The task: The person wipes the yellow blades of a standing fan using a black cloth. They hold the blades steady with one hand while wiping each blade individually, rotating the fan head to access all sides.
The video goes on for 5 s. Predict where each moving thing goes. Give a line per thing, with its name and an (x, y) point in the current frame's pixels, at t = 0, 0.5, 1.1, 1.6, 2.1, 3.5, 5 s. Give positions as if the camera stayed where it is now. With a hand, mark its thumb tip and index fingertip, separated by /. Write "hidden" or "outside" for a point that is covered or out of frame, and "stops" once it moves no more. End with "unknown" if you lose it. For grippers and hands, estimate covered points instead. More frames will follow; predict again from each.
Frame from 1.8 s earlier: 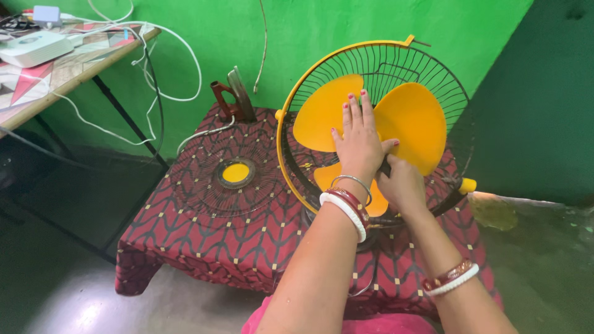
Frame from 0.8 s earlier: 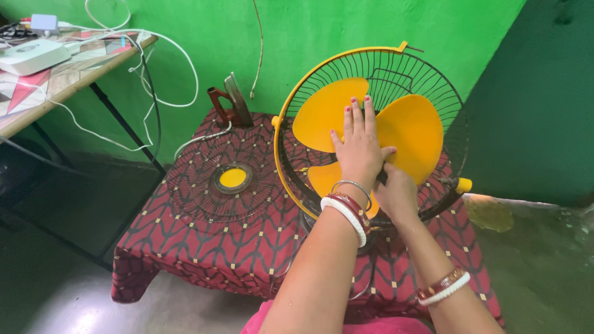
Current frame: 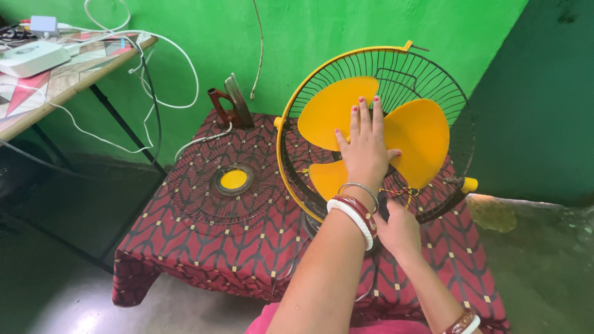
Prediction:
black cloth: (382, 206) (381, 213) (442, 154) (445, 152) (454, 136) (447, 136) (400, 101)
left hand: (399, 157)/(375, 98) (397, 156)/(380, 95) (408, 173)/(397, 147) (403, 152)/(399, 142) (402, 147)/(408, 129) (391, 176)/(385, 130) (427, 111)/(400, 65)
right hand: (371, 209)/(380, 204) (367, 209)/(378, 206) (433, 156)/(445, 156) (437, 158)/(449, 153) (446, 141)/(449, 128) (442, 131)/(451, 124) (416, 97)/(399, 78)

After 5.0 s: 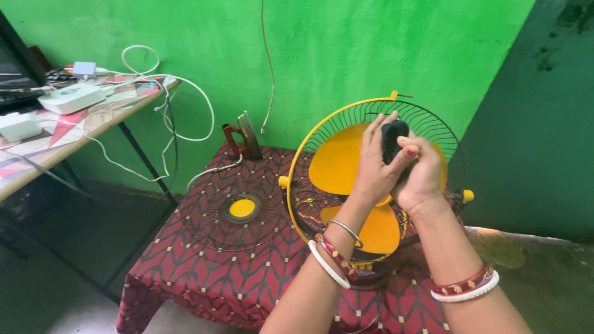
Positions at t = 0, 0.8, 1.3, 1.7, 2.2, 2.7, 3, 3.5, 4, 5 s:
black cloth: (394, 141) (360, 116) (331, 120) (343, 121) (351, 128) (325, 141) (344, 130) (379, 112) (359, 111) (419, 129)
left hand: (418, 150)/(393, 111) (362, 124)/(357, 106) (331, 122)/(325, 108) (341, 122)/(338, 105) (350, 132)/(344, 119) (331, 146)/(318, 148) (350, 129)/(336, 123) (340, 147)/(309, 134) (342, 164)/(336, 152) (396, 155)/(380, 146)
right hand: (408, 138)/(393, 121) (334, 193)/(351, 139) (329, 189)/(363, 137) (330, 188)/(365, 139) (336, 178)/(372, 139) (338, 179)/(371, 142) (353, 151)/(368, 126) (385, 118)/(383, 100) (382, 114)/(357, 101) (407, 129)/(420, 131)

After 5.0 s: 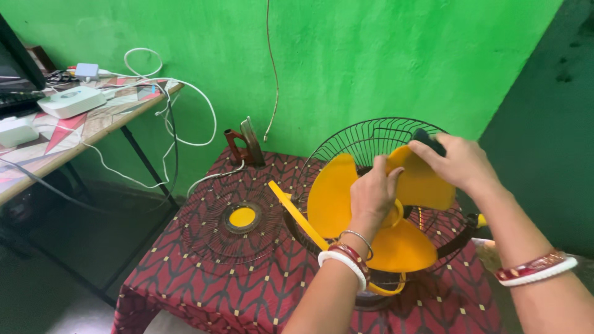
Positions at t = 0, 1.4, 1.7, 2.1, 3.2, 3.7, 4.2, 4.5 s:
black cloth: (427, 143) (415, 144) (452, 195) (427, 147) (430, 150) (425, 147) (421, 191) (434, 183)
left hand: (402, 170)/(385, 159) (403, 174)/(391, 165) (397, 170)/(384, 162) (401, 170)/(388, 161) (409, 198)/(380, 142) (406, 197)/(374, 143) (396, 178)/(376, 143) (390, 174)/(373, 144)
right hand: (414, 143)/(428, 144) (426, 143)/(422, 141) (456, 172)/(451, 181) (432, 146)/(432, 143) (426, 161)/(430, 148) (418, 160)/(424, 147) (425, 205)/(422, 190) (431, 200)/(429, 185)

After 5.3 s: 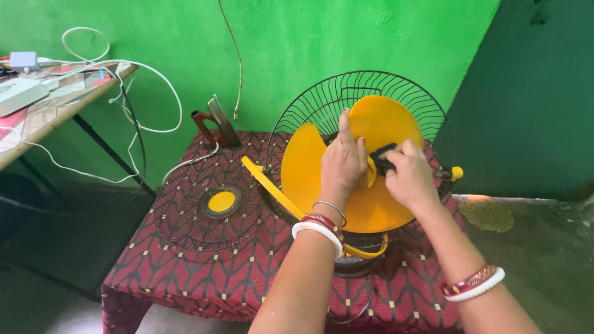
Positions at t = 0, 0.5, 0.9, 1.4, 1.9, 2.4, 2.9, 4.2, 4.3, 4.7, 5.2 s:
black cloth: (383, 159) (381, 155) (386, 163) (383, 168) (374, 163) (376, 174) (374, 163) (356, 188) (359, 191) (356, 192) (365, 192)
left hand: (362, 139)/(342, 108) (362, 140)/(342, 109) (362, 139)/(342, 109) (361, 140)/(341, 110) (360, 141)/(337, 111) (359, 139)/(337, 110) (361, 141)/(338, 112) (363, 142)/(351, 127) stops
right hand: (390, 168)/(379, 154) (390, 166)/(380, 155) (392, 169)/(381, 158) (388, 168)/(383, 159) (376, 169)/(377, 155) (378, 177)/(378, 166) (377, 168)/(378, 157) (358, 202)/(349, 185) (367, 205)/(356, 185) (366, 208)/(353, 186) (378, 207)/(362, 192)

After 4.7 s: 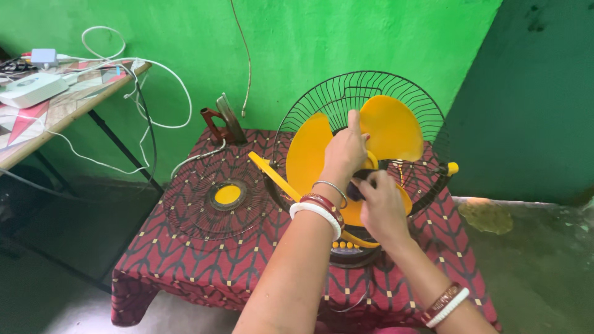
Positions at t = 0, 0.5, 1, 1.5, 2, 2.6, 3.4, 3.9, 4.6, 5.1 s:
black cloth: (360, 185) (369, 185) (379, 161) (386, 178) (384, 175) (387, 173) (402, 191) (396, 182) (410, 195) (383, 196)
left hand: (366, 137)/(355, 122) (367, 137)/(354, 124) (369, 135)/(357, 127) (372, 139)/(362, 126) (366, 144)/(367, 111) (365, 151)/(379, 123) (366, 151)/(381, 123) (365, 150)/(380, 122) (365, 149)/(378, 122) (362, 143)/(368, 117)
right hand: (369, 200)/(357, 179) (381, 200)/(365, 185) (380, 170)/(384, 152) (388, 176)/(388, 164) (389, 179)/(388, 164) (396, 190)/(398, 172) (401, 196)/(407, 182) (400, 192)/(400, 174) (410, 199)/(419, 189) (391, 218)/(380, 198)

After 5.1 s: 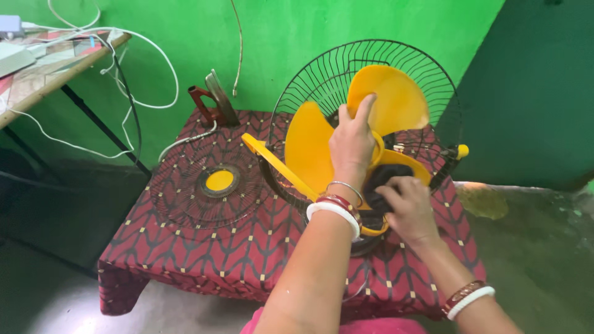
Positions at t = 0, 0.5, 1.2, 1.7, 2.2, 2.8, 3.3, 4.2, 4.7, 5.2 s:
black cloth: (385, 183) (383, 182) (414, 139) (410, 144) (417, 143) (407, 143) (393, 183) (394, 162) (397, 156) (401, 153)
left hand: (364, 125)/(372, 96) (389, 127)/(355, 87) (393, 136)/(353, 90) (393, 138)/(358, 92) (393, 140)/(359, 93) (392, 144)/(360, 95) (391, 144)/(359, 96) (391, 139)/(358, 93) stops
right hand: (393, 206)/(382, 185) (390, 206)/(380, 186) (412, 158)/(411, 142) (408, 163)/(407, 148) (411, 160)/(413, 146) (405, 161)/(407, 144) (395, 201)/(390, 184) (389, 182)/(392, 162) (393, 174)/(392, 158) (401, 174)/(399, 155)

